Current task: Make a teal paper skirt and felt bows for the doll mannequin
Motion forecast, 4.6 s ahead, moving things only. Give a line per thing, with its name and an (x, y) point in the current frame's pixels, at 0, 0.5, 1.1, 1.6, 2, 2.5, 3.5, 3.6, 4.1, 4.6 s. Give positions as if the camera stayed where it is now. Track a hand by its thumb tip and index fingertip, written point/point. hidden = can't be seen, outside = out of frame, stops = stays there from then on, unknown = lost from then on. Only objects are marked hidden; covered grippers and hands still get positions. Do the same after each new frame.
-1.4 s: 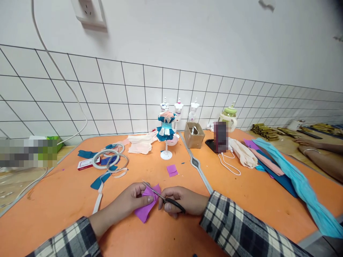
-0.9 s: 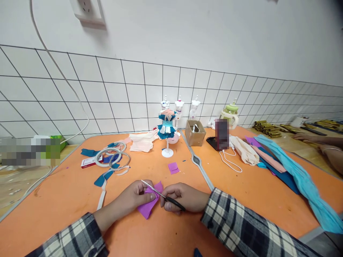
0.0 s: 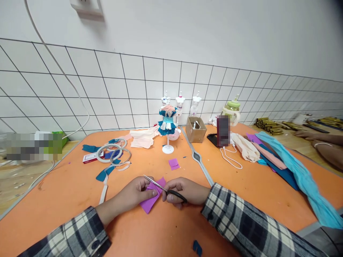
black-handled scissors: (167, 191) (169, 188) (169, 169) (177, 150) (170, 169) (164, 179) (178, 168) (182, 162) (182, 159) (169, 183)
purple felt strip: (151, 198) (152, 199) (152, 187) (153, 188) (153, 189) (154, 192) (160, 190) (163, 190) (161, 178) (141, 173)
small purple felt piece: hidden hidden (163, 178) (171, 161) stops
left hand: (160, 192)/(160, 194) (160, 192)/(158, 194) (158, 181)/(157, 170) (159, 181)/(158, 170) (159, 184)/(155, 164) (157, 183)/(156, 167) (159, 189)/(164, 190) (161, 196)/(165, 198) (158, 186)/(156, 198) (145, 171)/(145, 174)
right hand: (165, 201)/(165, 200) (165, 201)/(164, 193) (166, 177)/(163, 169) (179, 156)/(176, 149) (167, 176)/(167, 166) (161, 189)/(160, 177) (166, 176)/(173, 165) (169, 171)/(177, 161) (172, 164)/(176, 159) (166, 192)/(167, 192)

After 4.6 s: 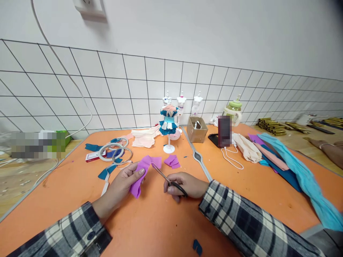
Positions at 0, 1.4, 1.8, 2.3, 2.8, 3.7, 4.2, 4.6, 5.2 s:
black-handled scissors: (170, 182) (167, 186) (167, 189) (168, 190) (167, 190) (166, 192) (166, 192) (166, 193) (173, 171)
purple felt strip: (142, 172) (147, 173) (145, 178) (148, 184) (148, 189) (148, 196) (148, 199) (146, 200) (149, 189)
left hand: (146, 170)/(146, 173) (152, 174)/(153, 165) (148, 176)/(149, 160) (152, 181)/(152, 182) (155, 185)/(150, 187) (159, 191)/(153, 194) (158, 194)/(152, 196) (158, 196)/(157, 200) (159, 181)/(155, 184)
right hand: (166, 190)/(167, 191) (162, 199)/(164, 195) (161, 207)/(162, 198) (165, 203)/(162, 203) (165, 202)/(163, 202) (164, 202)/(164, 204) (164, 203)/(163, 206) (165, 204)/(163, 205) (163, 181)/(168, 170)

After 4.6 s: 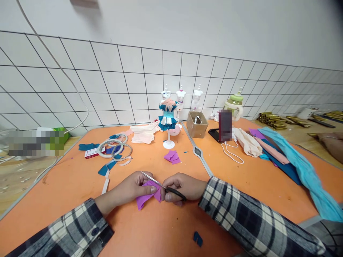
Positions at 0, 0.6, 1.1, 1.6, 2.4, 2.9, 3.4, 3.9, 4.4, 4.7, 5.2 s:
black-handled scissors: (166, 188) (173, 166) (180, 146) (173, 153) (160, 158) stops
purple felt strip: (145, 196) (148, 185) (139, 171) (143, 158) stops
purple felt rectangle: hidden (161, 179) (172, 155) (169, 159) (158, 154) stops
white tape roll: (122, 153) (122, 153) (122, 153) (122, 153) (122, 153) (120, 153) (130, 160) (139, 170) (149, 169) (149, 174) (151, 169)
left hand: (158, 191)/(158, 195) (158, 177)/(155, 179) (146, 160)/(144, 156) (130, 181)/(132, 174) (135, 172)/(139, 162) (105, 164)/(110, 155) (129, 173)/(134, 167) (142, 172)/(144, 176) (149, 176)/(153, 162) (152, 182)/(158, 165) (150, 180)/(156, 168)
right hand: (165, 199)/(164, 200) (163, 176)/(168, 166) (180, 151)/(179, 145) (175, 159)/(176, 146) (164, 169)/(165, 160) (169, 175)/(171, 174) (168, 176)/(169, 176) (168, 168)/(168, 168) (152, 175)/(151, 168) (150, 180)/(148, 170) (152, 177)/(152, 176)

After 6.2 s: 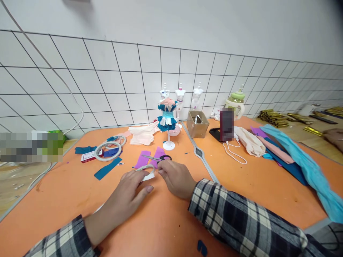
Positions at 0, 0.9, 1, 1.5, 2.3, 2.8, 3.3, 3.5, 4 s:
white tape roll: (145, 173) (146, 177) (147, 178) (147, 174) (148, 175) (145, 180) (142, 195) (127, 177) (109, 153)
left hand: (149, 183)/(150, 176) (148, 181)/(153, 178) (149, 183)/(155, 182) (150, 184)/(156, 182) (148, 183)/(154, 183) (150, 185)/(151, 190) (142, 205)/(152, 206) (126, 184)/(135, 178) (116, 157)/(116, 152)
right hand: (160, 170)/(158, 171) (156, 178)/(151, 176) (156, 178)/(153, 178) (161, 174)/(165, 183) (156, 180)/(154, 181) (156, 182)/(156, 183) (162, 186)/(158, 189) (164, 161)/(162, 164) (167, 157)/(165, 157)

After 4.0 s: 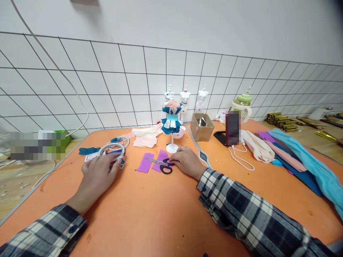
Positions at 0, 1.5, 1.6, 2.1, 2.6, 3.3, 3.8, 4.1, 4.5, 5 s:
purple felt rectangle: (161, 160) (161, 160) (161, 160) (161, 158) (165, 160) (161, 204) (160, 191) (161, 188) (159, 189) (157, 185)
white tape roll: (112, 155) (110, 166) stops
left hand: (120, 159)/(120, 154) (164, 171)/(168, 162) (161, 172)/(166, 164) (161, 180)/(172, 174) (142, 176)/(155, 175) (151, 211)/(161, 207) (152, 202)/(159, 195) (154, 200)/(162, 191) (153, 200)/(162, 191) (151, 192)/(158, 188)
right hand: (171, 161)/(169, 161) (176, 156)/(175, 156) (178, 153)/(176, 152) (160, 151)/(164, 151) (165, 154)/(164, 156) (161, 184)/(158, 178) (180, 243)/(177, 228) outside (198, 180)/(191, 182) (200, 142)/(196, 140)

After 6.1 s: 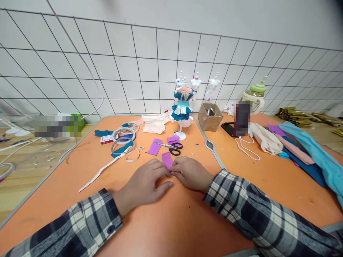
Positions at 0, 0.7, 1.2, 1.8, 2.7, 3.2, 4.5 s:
left hand: (168, 180)/(169, 177) (166, 174)/(168, 175) (167, 172)/(166, 172) stops

